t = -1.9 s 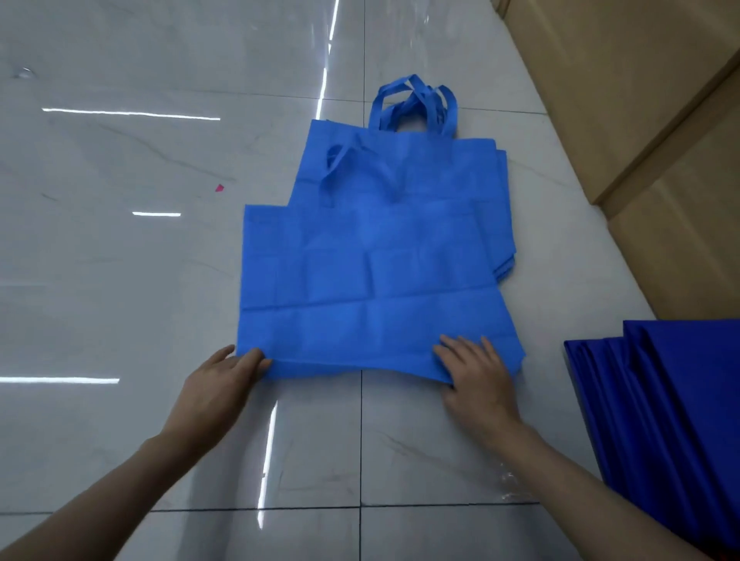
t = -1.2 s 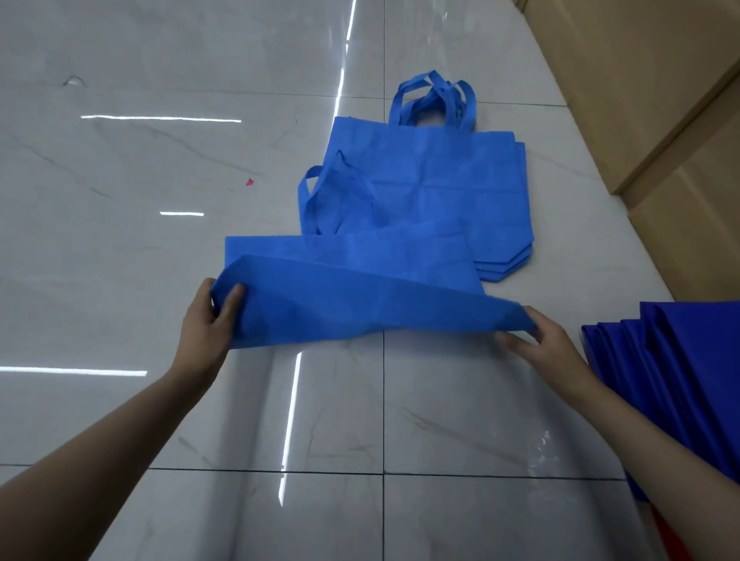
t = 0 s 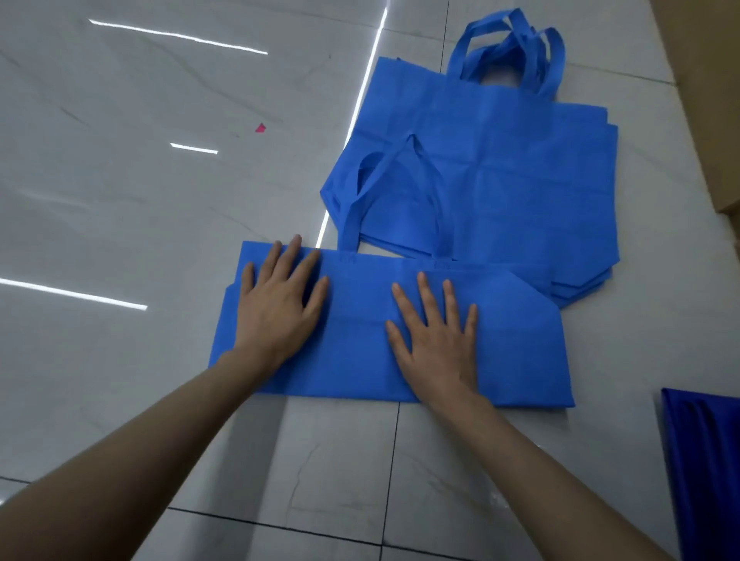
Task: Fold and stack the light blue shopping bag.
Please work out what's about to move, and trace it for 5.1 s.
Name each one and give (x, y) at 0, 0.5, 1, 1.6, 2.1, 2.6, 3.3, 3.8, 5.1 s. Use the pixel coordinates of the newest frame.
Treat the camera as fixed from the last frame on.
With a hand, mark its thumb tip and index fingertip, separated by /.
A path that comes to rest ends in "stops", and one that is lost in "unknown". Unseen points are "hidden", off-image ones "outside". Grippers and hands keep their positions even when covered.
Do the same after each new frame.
light blue shopping bag: (391, 329) (393, 329) (389, 337) (385, 386) (390, 403) (387, 388) (360, 420) (358, 423) (369, 363)
left hand: (323, 279)/(314, 250) (345, 330)/(337, 293) (339, 346)/(332, 304) (335, 384)/(326, 334) (326, 377)/(328, 337) (320, 357)/(302, 361) (341, 348)/(335, 368) (268, 401)/(347, 389) (342, 373)/(350, 336)
right hand: (390, 324)/(398, 278) (391, 327)/(398, 294) (463, 337)/(473, 307) (423, 305)/(456, 275) (419, 259)/(432, 214) (455, 454)/(435, 402) (468, 462)/(409, 404) (431, 506)/(406, 441) (398, 357)/(408, 326)

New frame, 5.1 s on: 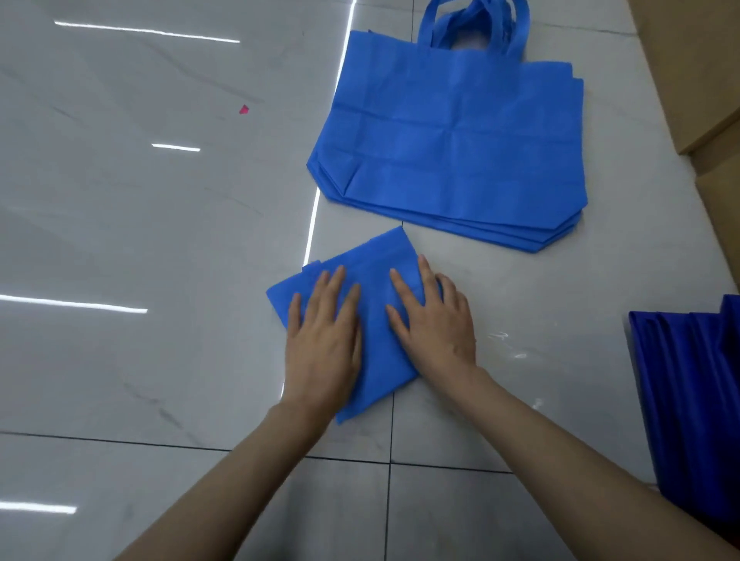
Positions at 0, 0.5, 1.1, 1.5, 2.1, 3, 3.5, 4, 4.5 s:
light blue shopping bag: (368, 324) (367, 320) (500, 361) (536, 363) (546, 376) stops
light blue shopping bag: (453, 133) (453, 133) (453, 133) (453, 133) (450, 133) (238, 280) (195, 340) (219, 333) (236, 325)
left hand: (342, 321)/(347, 290) (362, 322)/(342, 285) (499, 367)/(491, 329) (397, 306)/(390, 272) (318, 285)/(308, 251) (44, 375)/(49, 354) outside (58, 386)/(37, 406) (168, 356)/(162, 330)
right hand: (392, 307)/(399, 281) (394, 311)/(407, 284) (539, 380)/(568, 350) (530, 334)/(529, 318) (430, 217)/(433, 197) (383, 375)/(353, 338) (366, 273)/(390, 285) (261, 293)/(273, 255) (189, 353)/(190, 321)

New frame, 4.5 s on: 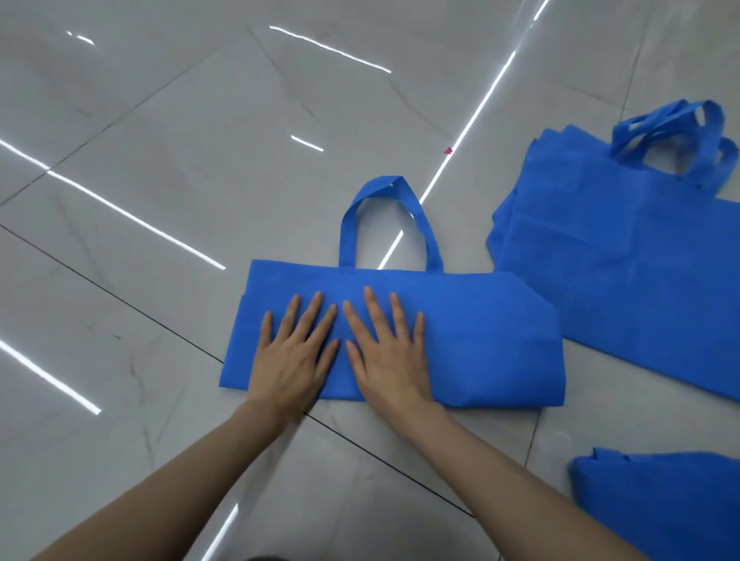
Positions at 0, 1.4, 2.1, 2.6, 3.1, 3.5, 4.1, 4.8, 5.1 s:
light blue shopping bag: (393, 335) (388, 344) (396, 343) (396, 345) (380, 355) (374, 362) (382, 360) (411, 280) (384, 340)
left hand: (333, 339)/(325, 312) (326, 328)/(321, 292) (327, 320)/(316, 286) (383, 344)/(382, 309) (367, 298)/(347, 289) (357, 317)/(351, 330) (336, 362)/(354, 335) (358, 281)/(330, 308) (328, 279)/(307, 288)
right hand: (351, 344)/(352, 315) (428, 232)/(433, 218) (394, 409)/(402, 365) (402, 372)/(404, 338) (444, 358)/(410, 335) (448, 413)/(412, 359) (432, 397)/(422, 346) (425, 290)/(444, 233) (406, 295)/(406, 263)

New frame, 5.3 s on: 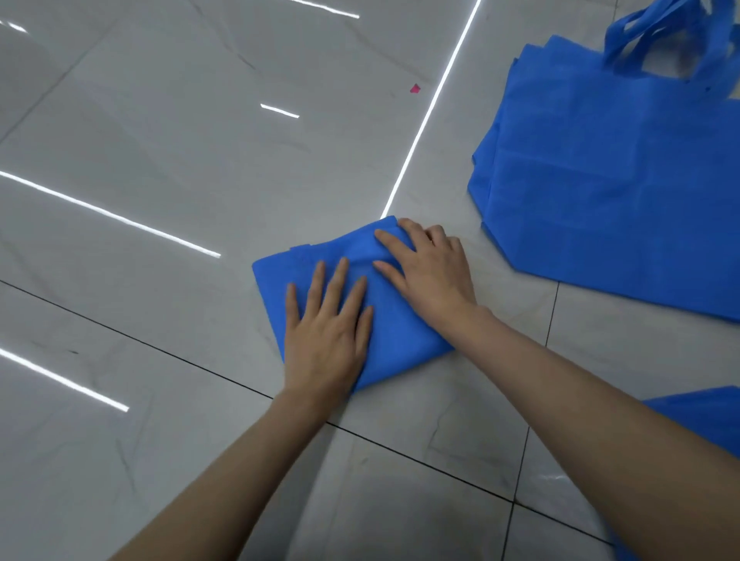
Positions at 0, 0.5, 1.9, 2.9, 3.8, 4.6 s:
light blue shopping bag: (361, 303) (349, 309) (671, 481) (715, 393) stops
light blue shopping bag: (636, 179) (636, 179) (636, 179) (633, 188) (463, 246) (384, 311)
left hand: (365, 306)/(355, 278) (333, 315)/(302, 270) (674, 537)/(636, 453) (459, 328)/(446, 279) (330, 352)/(355, 289) (181, 329)/(200, 348)
right hand: (382, 257)/(387, 237) (375, 295)/(371, 263) outside (603, 297)/(594, 251) (479, 371)/(447, 356) (603, 342)/(604, 337)

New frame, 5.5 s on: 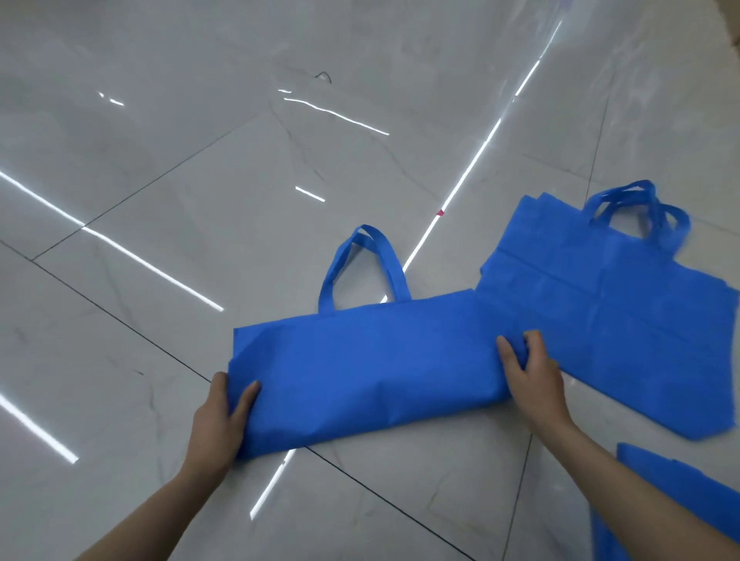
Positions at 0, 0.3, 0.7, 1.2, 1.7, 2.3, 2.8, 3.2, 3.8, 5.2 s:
light blue shopping bag: (372, 368) (366, 368) (374, 367) (377, 365) (371, 369) (372, 367) (377, 362) (382, 365) (381, 369) (435, 339)
left hand: (256, 381)/(236, 398) (249, 370)/(230, 380) (289, 372)/(268, 350) (291, 373)/(267, 350) (412, 384)/(414, 362) (305, 359)/(296, 325) (305, 358)/(297, 326) (305, 360)/(294, 328) (387, 308)/(364, 310) (375, 351)/(342, 378)
right hand: (500, 339)/(516, 352) (505, 359)/(506, 375) (474, 373)/(482, 335) (373, 369)/(373, 334) (440, 359)/(442, 325) (408, 313)/(428, 304) (402, 259)/(413, 240) (388, 398)/(385, 375) (384, 414)/(386, 390) (460, 369)/(470, 409)

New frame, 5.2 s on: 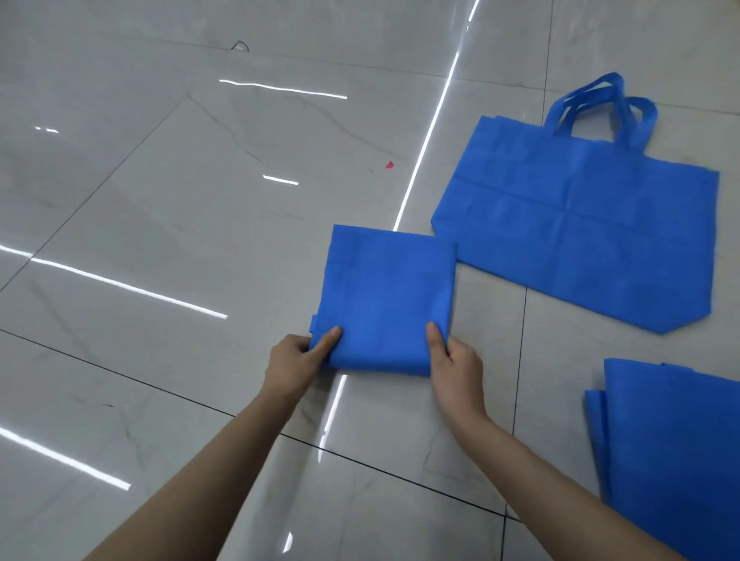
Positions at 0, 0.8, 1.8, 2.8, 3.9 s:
light blue shopping bag: (387, 301) (361, 347) (362, 348) (377, 368) (697, 470)
left hand: (341, 327)/(313, 362) (310, 337)/(299, 311) (380, 405)/(325, 344) (359, 403)/(349, 366) (681, 508)/(645, 424)
right hand: (430, 324)/(446, 362) (384, 319)/(377, 293) (375, 336)/(371, 304) (421, 329)/(437, 305) outside

